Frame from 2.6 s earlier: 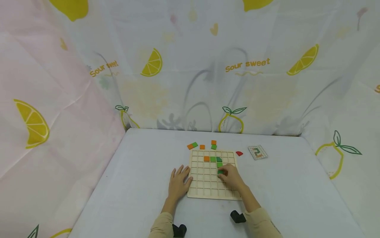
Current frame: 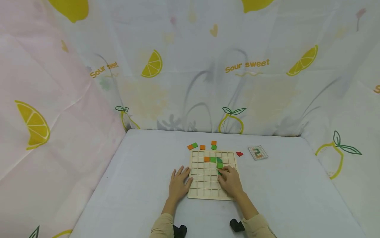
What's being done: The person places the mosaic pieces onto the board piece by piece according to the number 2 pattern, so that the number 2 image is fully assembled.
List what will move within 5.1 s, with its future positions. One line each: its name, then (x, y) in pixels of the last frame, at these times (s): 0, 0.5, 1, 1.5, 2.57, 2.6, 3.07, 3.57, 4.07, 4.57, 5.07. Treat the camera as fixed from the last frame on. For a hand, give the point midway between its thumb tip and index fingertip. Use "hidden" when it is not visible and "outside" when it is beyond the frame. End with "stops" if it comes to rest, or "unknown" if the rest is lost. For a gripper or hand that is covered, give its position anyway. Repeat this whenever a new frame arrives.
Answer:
right hand: (216, 174) (216, 173) (218, 172) (214, 172) (217, 172) (217, 172) (217, 173) (218, 173) (212, 152) (210, 150) (209, 149)

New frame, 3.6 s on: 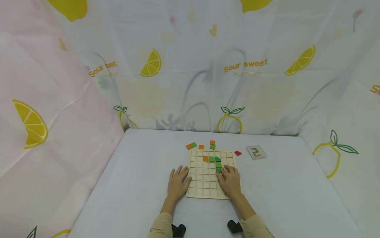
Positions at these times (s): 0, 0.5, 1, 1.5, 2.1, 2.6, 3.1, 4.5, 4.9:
light green square tile: (213, 147) (213, 147) (212, 147) (210, 146) (211, 146) (215, 145) (213, 162) (212, 175) (213, 177)
right hand: (216, 172) (211, 151) (208, 149) (208, 148) (212, 149) (212, 146) (210, 164) (208, 178) (209, 178)

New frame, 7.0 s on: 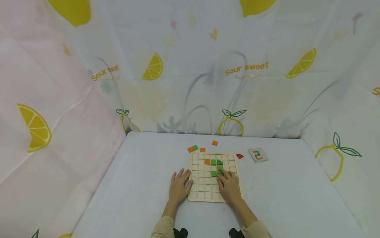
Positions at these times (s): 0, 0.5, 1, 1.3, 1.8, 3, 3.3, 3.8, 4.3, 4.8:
right hand: (214, 177) (216, 175) (213, 173) (213, 174) (215, 175) (217, 175) (215, 176) (209, 174) (206, 174) (212, 177)

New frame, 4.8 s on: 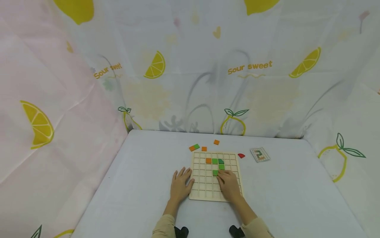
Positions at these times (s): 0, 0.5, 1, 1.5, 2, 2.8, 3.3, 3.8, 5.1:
right hand: (213, 176) (213, 177) (218, 175) (219, 174) (212, 158) (197, 148) (191, 146) (210, 144) (242, 162)

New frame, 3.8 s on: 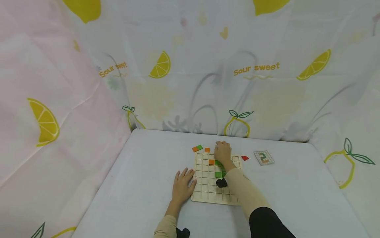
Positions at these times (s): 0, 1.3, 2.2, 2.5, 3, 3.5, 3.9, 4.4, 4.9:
red quarter-circle tile: (245, 158) (248, 161) (236, 164) (219, 171) (213, 174) (212, 174) (211, 175) (211, 174) hidden
right hand: (213, 145) (246, 164) (233, 167) (216, 173) (210, 176) (207, 176) (207, 176) stops

